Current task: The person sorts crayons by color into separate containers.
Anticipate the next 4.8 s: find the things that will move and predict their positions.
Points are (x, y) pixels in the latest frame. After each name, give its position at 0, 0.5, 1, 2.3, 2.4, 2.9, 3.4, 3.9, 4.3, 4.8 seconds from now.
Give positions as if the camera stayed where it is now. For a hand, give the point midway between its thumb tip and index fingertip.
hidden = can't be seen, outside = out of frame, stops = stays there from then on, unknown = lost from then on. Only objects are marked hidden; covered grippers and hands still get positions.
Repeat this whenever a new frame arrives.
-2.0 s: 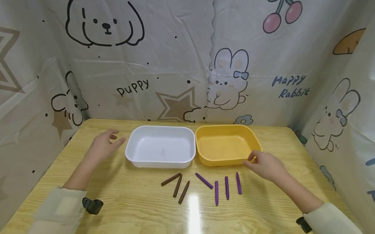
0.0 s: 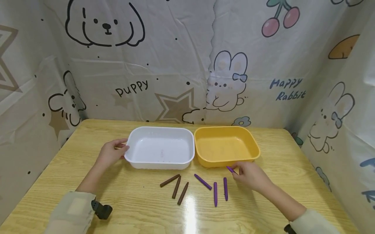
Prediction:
purple crayon: (233, 172) (223, 160) (208, 154) (177, 150) (175, 150) (167, 153) stops
right hand: (230, 170) (222, 160) (207, 155) (175, 148) (172, 148) (165, 150) (163, 153) (165, 153) (166, 152) (168, 149)

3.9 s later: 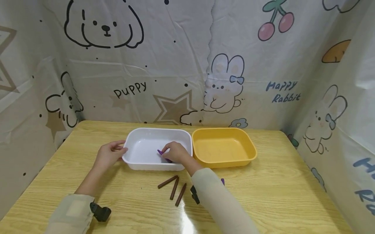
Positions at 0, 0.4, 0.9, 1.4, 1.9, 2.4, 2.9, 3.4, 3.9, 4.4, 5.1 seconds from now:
purple crayon: (224, 189) (224, 189) (224, 189) (224, 189) (224, 189) (224, 189) (224, 189) (224, 189) (224, 190) (226, 184) (225, 177)
right hand: (163, 154) (164, 153) (166, 150) (171, 150) (186, 155) (197, 164) (218, 174) (225, 179) (222, 182) (222, 182) (221, 175)

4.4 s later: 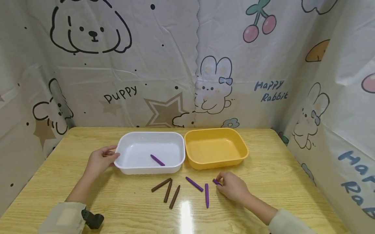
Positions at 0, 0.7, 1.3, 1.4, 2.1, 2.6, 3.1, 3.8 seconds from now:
purple crayon: (219, 184) (218, 177) (212, 170) (211, 168) (197, 158) (187, 156) (177, 153) (167, 150)
right hand: (215, 182) (214, 176) (209, 168) (208, 167) (194, 159) (185, 156) (177, 153) (166, 150)

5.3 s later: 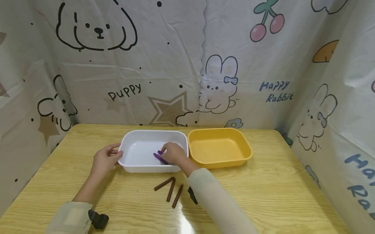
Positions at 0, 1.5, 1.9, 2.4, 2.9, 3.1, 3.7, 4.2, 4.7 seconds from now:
right hand: (162, 153) (163, 149) (163, 148) (166, 149) (172, 153) (175, 156) (191, 167) (204, 178) (210, 182)

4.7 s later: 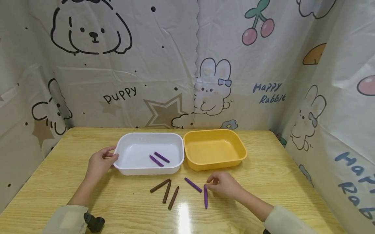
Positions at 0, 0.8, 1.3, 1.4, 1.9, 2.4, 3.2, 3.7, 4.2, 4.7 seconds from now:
purple crayon: (206, 196) (208, 196) (210, 188) (210, 187) (210, 177) (207, 167) (200, 152) (191, 146) (184, 144) (177, 143)
right hand: (206, 183) (204, 188) (208, 187) (208, 185) (207, 176) (206, 167) (198, 153) (190, 147) (184, 144) (177, 144)

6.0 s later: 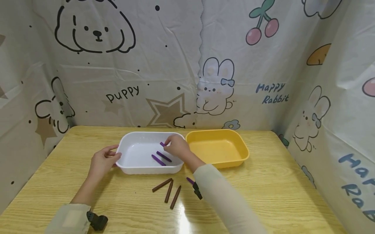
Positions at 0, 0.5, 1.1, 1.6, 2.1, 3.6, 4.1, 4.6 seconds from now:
purple crayon: (194, 183) (194, 183) (194, 183) (194, 183) (194, 183) (194, 184) (194, 180) (195, 173)
right hand: (166, 147) (165, 149) (165, 147) (166, 144) (175, 149) (193, 184) (194, 180) (195, 173)

